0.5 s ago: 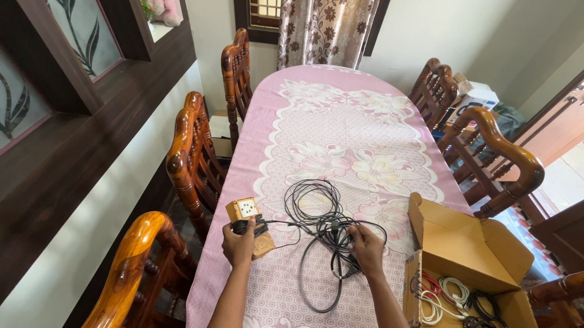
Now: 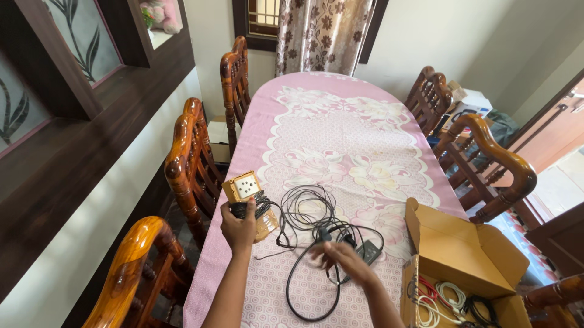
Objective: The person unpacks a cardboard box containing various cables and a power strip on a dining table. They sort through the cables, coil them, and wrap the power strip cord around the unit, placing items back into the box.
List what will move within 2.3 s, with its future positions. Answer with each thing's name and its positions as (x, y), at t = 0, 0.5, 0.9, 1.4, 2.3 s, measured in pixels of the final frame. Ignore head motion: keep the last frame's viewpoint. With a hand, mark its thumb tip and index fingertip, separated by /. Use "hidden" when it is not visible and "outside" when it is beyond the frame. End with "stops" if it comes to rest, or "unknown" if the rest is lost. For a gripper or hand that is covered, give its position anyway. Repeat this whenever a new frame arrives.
wooden power strip with black cord: (250, 204) (256, 207) (240, 208) (220, 207) (277, 230)
left hand: (254, 200)/(238, 202) (261, 204)/(245, 197) (248, 207)/(229, 204) (219, 202)/(203, 210) (284, 225)/(265, 220)
right hand: (327, 241)/(316, 248) (300, 223)/(294, 220) (339, 221)/(329, 213) (386, 250)/(380, 242) (302, 224)/(302, 226)

